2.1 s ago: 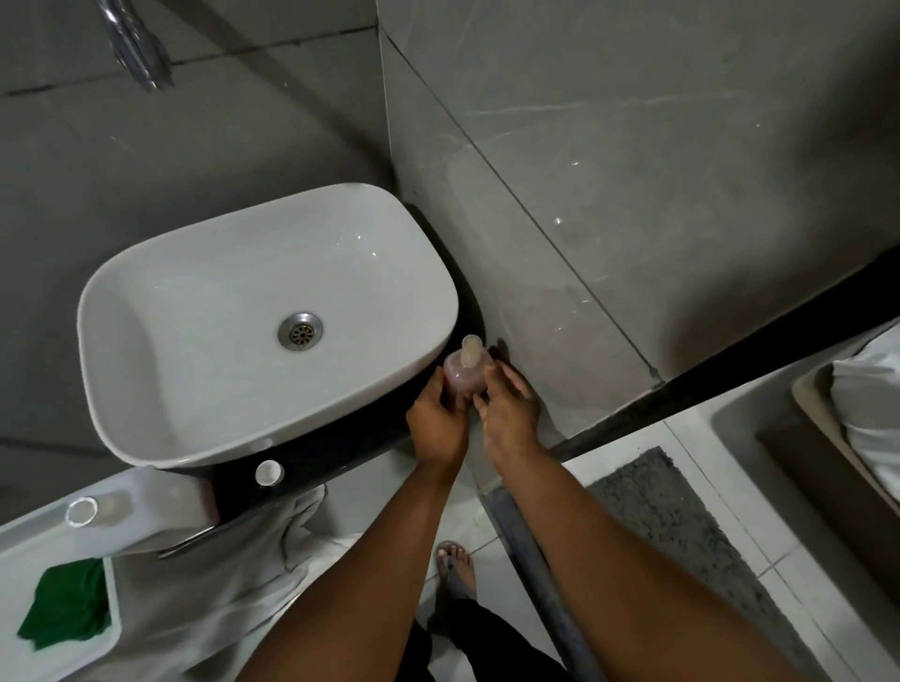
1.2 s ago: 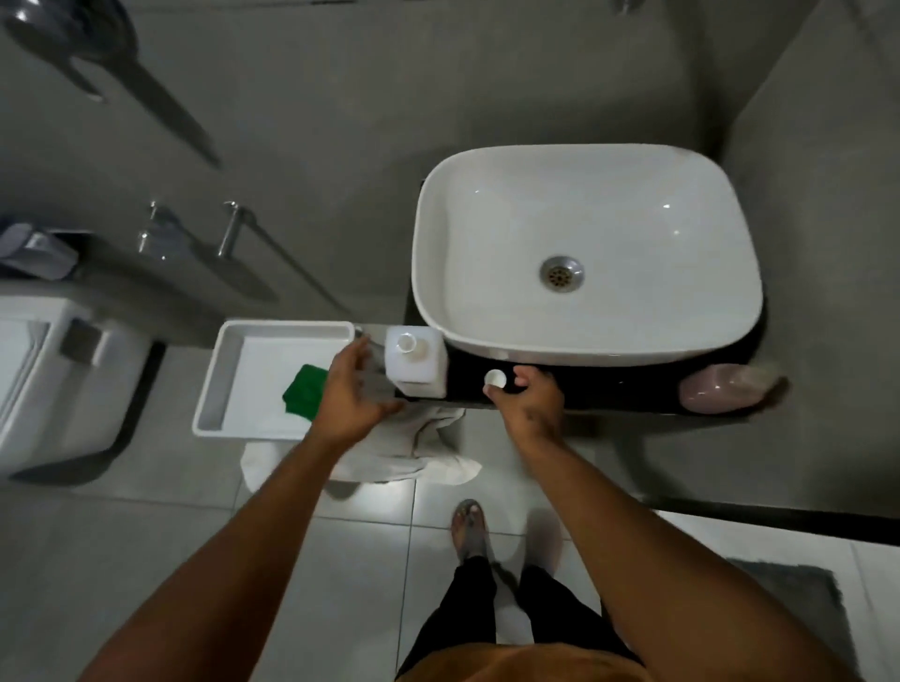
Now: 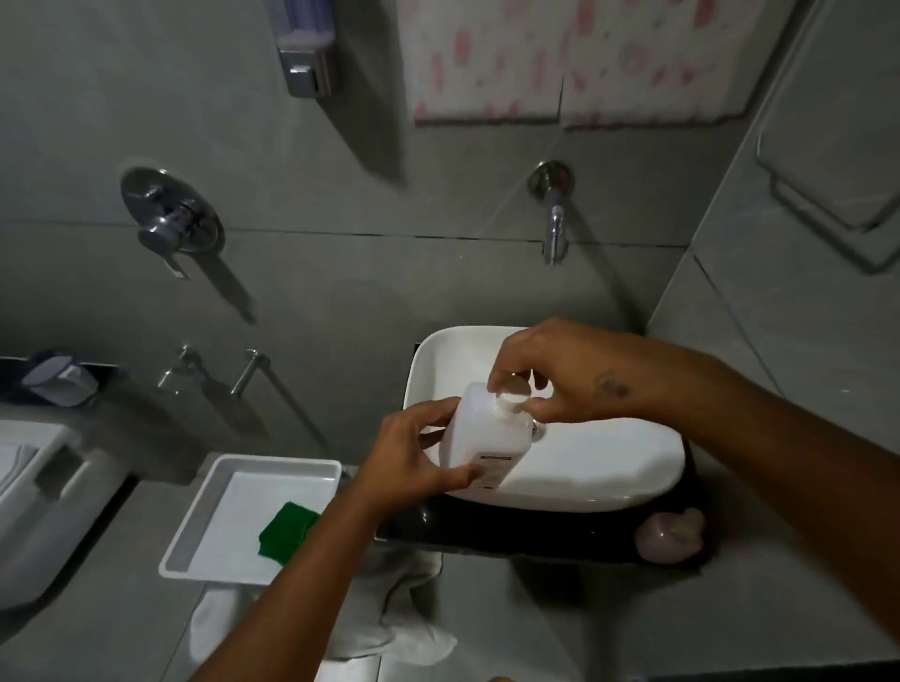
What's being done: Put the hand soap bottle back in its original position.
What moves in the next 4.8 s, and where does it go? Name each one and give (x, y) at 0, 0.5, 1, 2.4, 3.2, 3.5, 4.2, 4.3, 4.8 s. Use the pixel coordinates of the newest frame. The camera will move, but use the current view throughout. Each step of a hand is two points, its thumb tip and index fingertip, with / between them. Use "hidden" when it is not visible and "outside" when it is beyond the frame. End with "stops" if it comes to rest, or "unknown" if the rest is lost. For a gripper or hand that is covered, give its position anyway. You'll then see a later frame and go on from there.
white rectangular refill bottle: (488, 437) (501, 426) (493, 420) (484, 418) (389, 469) (247, 502) (187, 511) stops
small white bottle cap: (513, 395) (516, 368) (506, 368) (496, 363) (381, 421) (242, 471) (178, 500) stops
left hand: (479, 468)/(470, 402) (498, 455)/(485, 394) (494, 447)/(481, 387) (479, 446)/(464, 387) (386, 497)/(359, 440) (245, 531)/(231, 490) (185, 538)/(186, 510) (183, 542)/(186, 512) (172, 561)/(156, 545)
right hand: (521, 405)/(489, 389) (489, 383)/(523, 375) (491, 387)/(512, 369) (490, 377)/(486, 355) (408, 420)/(393, 442) (273, 465)/(267, 472) (209, 497)/(214, 496) (209, 501)/(214, 500) (238, 510)/(245, 504)

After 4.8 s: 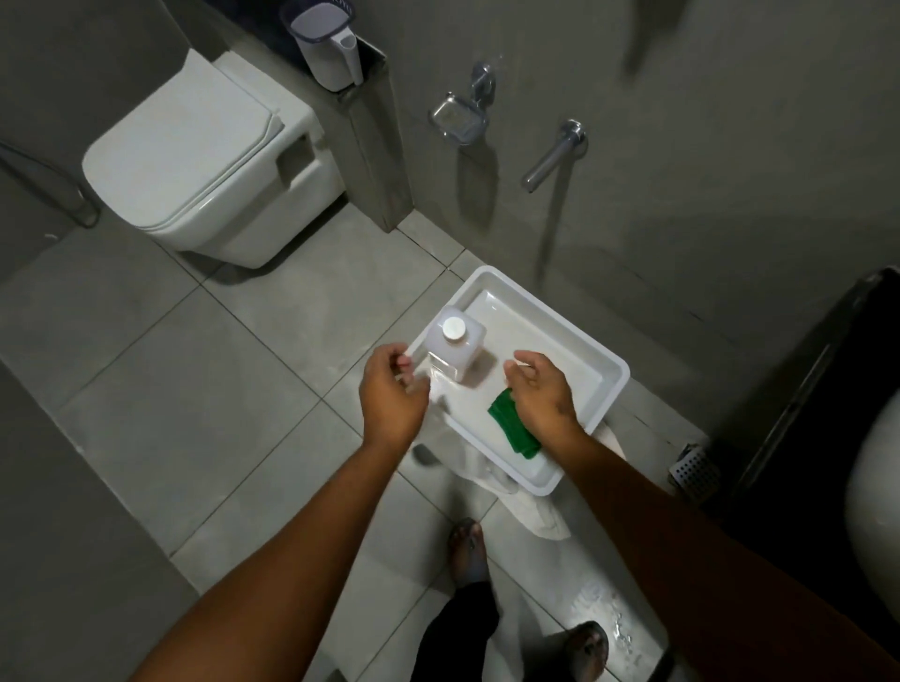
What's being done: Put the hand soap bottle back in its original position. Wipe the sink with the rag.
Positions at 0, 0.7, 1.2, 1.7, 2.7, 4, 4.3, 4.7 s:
green rag: (515, 422) (522, 398) (780, 623) outside outside (752, 535) outside outside
left hand: (420, 384)/(410, 355) (486, 444)/(472, 408) (761, 513)/(755, 445) outside outside outside outside outside
right hand: (505, 366)/(508, 358) (525, 424)/(526, 383) (757, 672)/(780, 581) outside outside (723, 556)/(769, 515) outside outside

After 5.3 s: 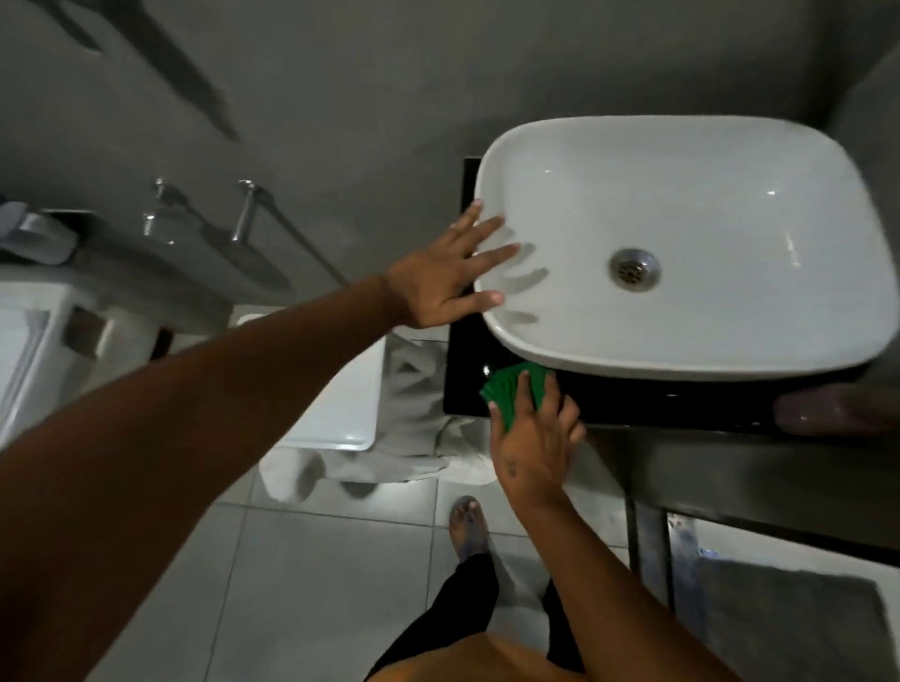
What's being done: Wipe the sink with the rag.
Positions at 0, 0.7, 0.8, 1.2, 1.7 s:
green rag: (515, 392) (517, 405) (607, 414) (529, 404) (348, 400)
left hand: (493, 294)/(504, 244) (498, 295)/(509, 243) (501, 295)/(510, 245) (502, 296)/(507, 244) (319, 439)/(293, 411)
right hand: (496, 410)/(526, 381) (514, 440)/(528, 394) (592, 435)/(616, 402) (523, 434)/(535, 387) (354, 430)/(341, 385)

